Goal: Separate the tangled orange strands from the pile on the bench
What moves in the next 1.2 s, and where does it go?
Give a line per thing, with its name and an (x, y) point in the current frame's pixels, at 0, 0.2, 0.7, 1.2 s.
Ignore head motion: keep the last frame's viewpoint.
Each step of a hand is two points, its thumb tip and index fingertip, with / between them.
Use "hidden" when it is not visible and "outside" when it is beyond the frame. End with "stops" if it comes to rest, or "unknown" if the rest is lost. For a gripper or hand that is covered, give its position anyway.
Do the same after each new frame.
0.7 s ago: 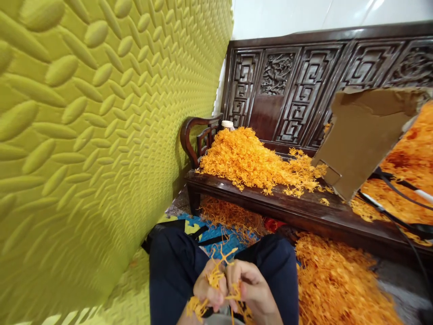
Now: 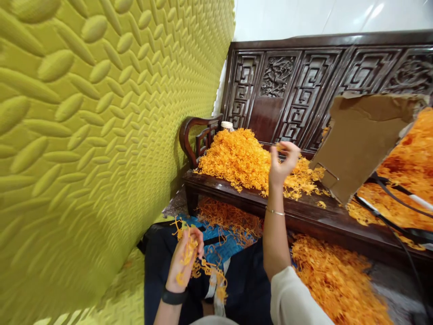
tangled bunch of orange strands: (194, 254) (194, 256) (203, 256) (211, 252)
left hand: (188, 231)/(199, 234) (180, 234)/(198, 233) (200, 241)/(208, 239) (216, 245)/(218, 240)
right hand: (276, 148)/(280, 144) (242, 181)/(253, 165) (208, 253)/(206, 250) (224, 246)/(224, 245)

